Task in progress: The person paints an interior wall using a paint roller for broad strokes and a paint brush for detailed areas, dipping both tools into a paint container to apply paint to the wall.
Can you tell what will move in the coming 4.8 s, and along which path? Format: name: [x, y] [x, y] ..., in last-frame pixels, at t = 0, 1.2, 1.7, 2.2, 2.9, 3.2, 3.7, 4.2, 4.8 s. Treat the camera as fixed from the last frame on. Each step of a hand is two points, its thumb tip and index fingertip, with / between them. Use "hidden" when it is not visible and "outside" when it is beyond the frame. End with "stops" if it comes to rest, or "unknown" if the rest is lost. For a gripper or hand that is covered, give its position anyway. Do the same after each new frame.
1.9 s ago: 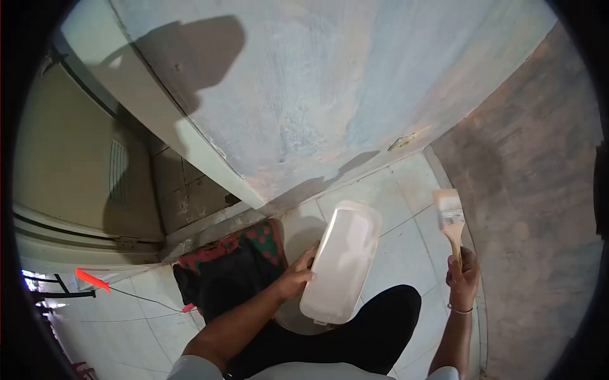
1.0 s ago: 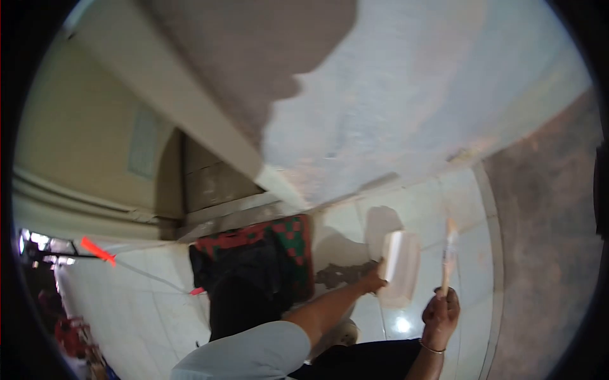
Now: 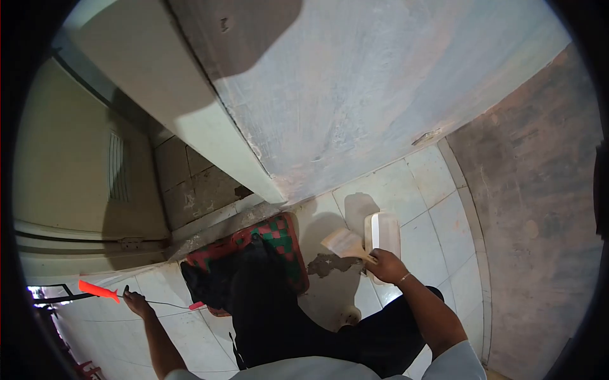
wooden-handled paint brush: [350, 248] [341, 237] [318, 234] [291, 213] [298, 219] stops
pink paint roller with orange handle: [143, 300] [296, 327] [292, 335] [270, 336] [397, 308] [444, 306] [463, 282] [448, 270] [442, 270]
left hand: [127, 290]/[128, 286] [383, 328]/[401, 304] [353, 332]/[359, 317] [313, 334]/[322, 309] [442, 346]/[453, 330] [463, 344]/[479, 333] [374, 263]/[362, 254] [370, 245]/[375, 236] [359, 258]/[360, 249]
right hand: [364, 262]/[371, 257] [350, 249]/[353, 252] [321, 232]/[327, 234] [286, 219]/[296, 216] [451, 357]/[458, 346] [478, 346]/[480, 339] [497, 303]/[497, 298] [470, 289]/[472, 281] [464, 287]/[466, 283]

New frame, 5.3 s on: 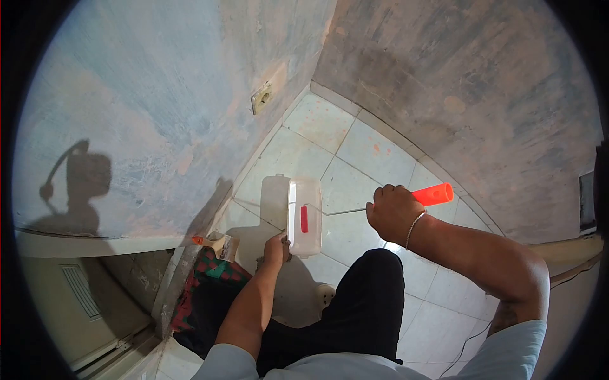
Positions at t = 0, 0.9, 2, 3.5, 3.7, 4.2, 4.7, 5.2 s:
white plastic paint container: [305, 218] [304, 218] [305, 217] [304, 217] [304, 217] [310, 217] [321, 214] [319, 214]
pink paint roller with orange handle: [357, 211] [360, 212] [342, 231] [391, 213] [396, 216] [382, 212] [366, 243] [360, 250]
left hand: [288, 242]/[287, 232] [286, 241]/[286, 231] [290, 242]/[287, 233] [286, 242]/[287, 234] [287, 243]/[287, 235] [299, 246]/[294, 237] [320, 244]/[312, 232] [317, 235]/[307, 229]
right hand: [385, 218]/[387, 210] [398, 220]/[401, 213] [366, 250]/[370, 240] [441, 217]/[425, 209] [450, 221]/[430, 212] [431, 231]/[416, 216] [403, 278]/[393, 261] [387, 288]/[384, 274]

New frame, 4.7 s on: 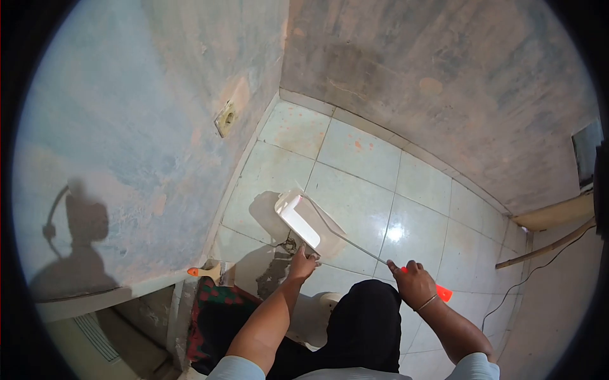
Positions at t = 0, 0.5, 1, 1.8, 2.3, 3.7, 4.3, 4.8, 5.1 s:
pink paint roller with orange handle: [360, 249] [356, 257] [349, 254] [373, 267] [400, 282] [393, 244] [389, 241] [386, 223] [382, 219]
left hand: [315, 255]/[305, 244] [311, 246]/[300, 241] [310, 243]/[299, 234] [308, 242]/[296, 231] [310, 243]/[297, 229] [288, 242]/[286, 223] stops
right hand: [404, 278]/[391, 263] [389, 290]/[384, 277] [377, 285]/[374, 271] [414, 298]/[403, 286] [447, 313]/[434, 299] [445, 256]/[428, 243] [438, 251]/[423, 240] [435, 225]/[420, 217] [425, 221]/[415, 215]

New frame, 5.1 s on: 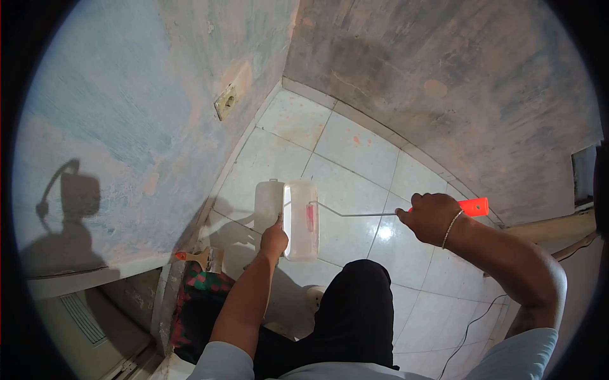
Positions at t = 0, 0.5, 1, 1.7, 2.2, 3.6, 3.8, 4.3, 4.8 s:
white plastic paint container: [301, 221] [301, 222] [353, 234] [353, 234] [353, 234] hidden hidden hidden hidden
pink paint roller with orange handle: [376, 215] [385, 212] [328, 136] [229, 21] [237, 92] [217, 142] [157, 54] hidden [206, 148]
left hand: [278, 231]/[280, 213] [281, 233]/[277, 218] [225, 270]/[213, 256] unknown
right hand: [420, 221]/[410, 214] [433, 218]/[422, 213] [401, 218]/[397, 205] [323, 130]/[320, 104] [315, 175]/[311, 165] [313, 224]/[310, 215] [304, 193]/[306, 190] unknown

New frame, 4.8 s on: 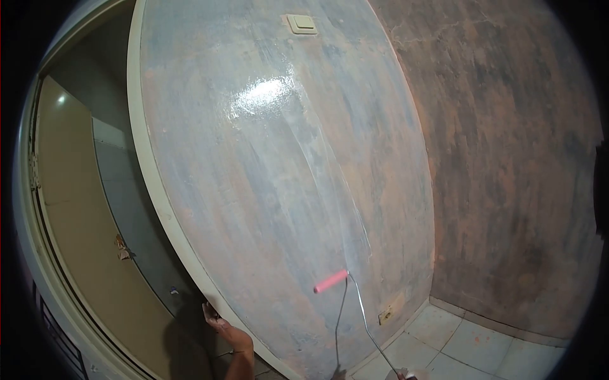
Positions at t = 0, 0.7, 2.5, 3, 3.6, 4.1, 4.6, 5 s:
pink paint roller with orange handle: [369, 334] [332, 190] hidden [370, 172] [388, 286] [389, 190] [401, 291] [393, 158]
right hand: outside/[398, 373] [385, 286]/[382, 256] unknown

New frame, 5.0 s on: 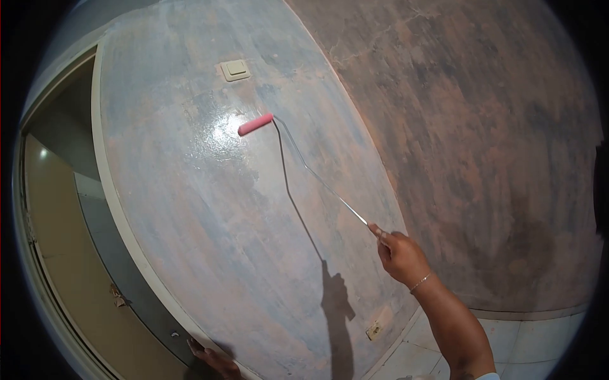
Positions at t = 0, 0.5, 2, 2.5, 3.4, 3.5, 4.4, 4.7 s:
pink paint roller with orange handle: [326, 186] [395, 328] [365, 236] [382, 256] [344, 224] [366, 272] [289, 198] [360, 313]
right hand: [383, 252]/[374, 229] [433, 361]/[429, 352] [413, 296]/[407, 279] [425, 302]/[420, 288] [397, 286]/[389, 269] [410, 321]/[405, 306] [347, 266]/[336, 241] [403, 356]/[398, 343]

